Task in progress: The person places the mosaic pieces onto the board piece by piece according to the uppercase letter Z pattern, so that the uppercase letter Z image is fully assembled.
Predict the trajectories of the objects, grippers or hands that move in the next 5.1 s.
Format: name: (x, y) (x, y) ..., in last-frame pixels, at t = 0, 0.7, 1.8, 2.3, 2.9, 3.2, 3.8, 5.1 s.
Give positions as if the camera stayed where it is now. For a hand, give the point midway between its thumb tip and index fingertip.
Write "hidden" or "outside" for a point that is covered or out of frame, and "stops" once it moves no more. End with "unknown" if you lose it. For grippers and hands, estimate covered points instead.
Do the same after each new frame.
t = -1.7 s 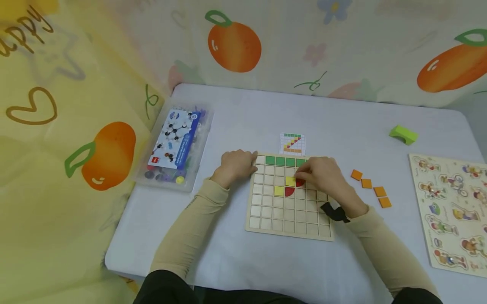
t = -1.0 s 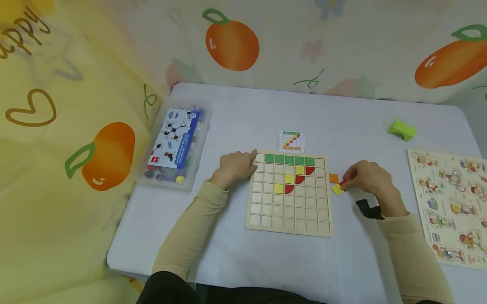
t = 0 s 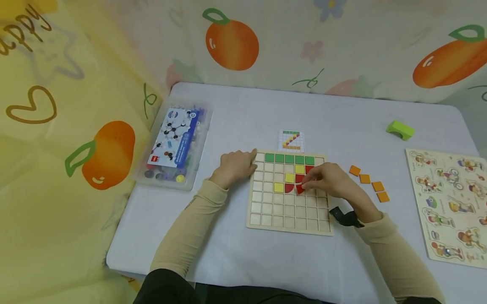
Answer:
red quarter-circle tile: (301, 189) (277, 197) stops
yellow square tile: (337, 189) (337, 189) (336, 187) (323, 179) (270, 192) (267, 198) stops
right hand: (297, 185) (275, 198) (332, 189) (320, 179) (267, 191) (263, 196) (280, 180) (344, 170)

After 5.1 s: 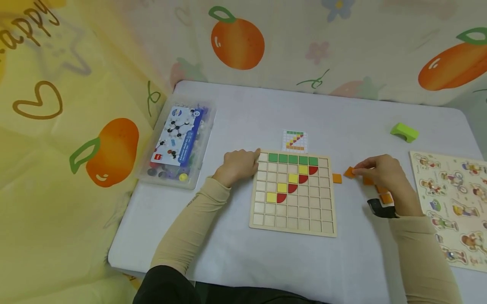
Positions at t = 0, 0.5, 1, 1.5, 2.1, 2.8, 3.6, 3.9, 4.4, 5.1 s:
orange square tile: (350, 172) (301, 182) (271, 207) stops
orange square tile: (337, 178) (337, 178) (337, 178) (337, 178) (337, 177) (336, 175) (287, 200) (281, 210) stops
right hand: (348, 171) (299, 181) (269, 205) (268, 202) (321, 175) (333, 173) (284, 199) (278, 207) (277, 207) (347, 175)

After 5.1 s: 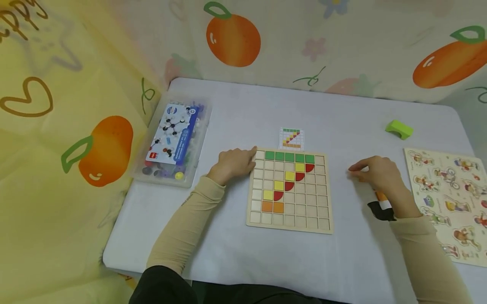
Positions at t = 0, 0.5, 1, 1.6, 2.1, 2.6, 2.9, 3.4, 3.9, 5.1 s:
orange square tile: (364, 178) (364, 178) (355, 175) (309, 184) (290, 207) stops
orange square tile: (377, 185) (377, 185) (377, 185) (377, 185) (377, 185) (377, 185) (377, 185) (375, 184) (373, 181) (303, 205)
right hand: (343, 173) (360, 177) (352, 173) (306, 183) (286, 204) (291, 199) (321, 180) (370, 180) (369, 181) (299, 203)

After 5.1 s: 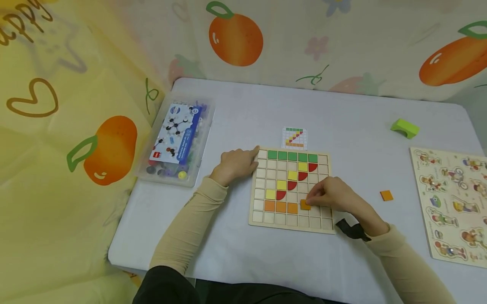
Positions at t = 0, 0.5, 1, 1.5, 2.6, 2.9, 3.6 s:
orange square tile: (387, 195) (387, 195) (387, 195) (387, 195) (352, 185) (327, 197) (316, 212)
right hand: (302, 203) (301, 206) (313, 195) (366, 183) (346, 182) (321, 194) (307, 207)

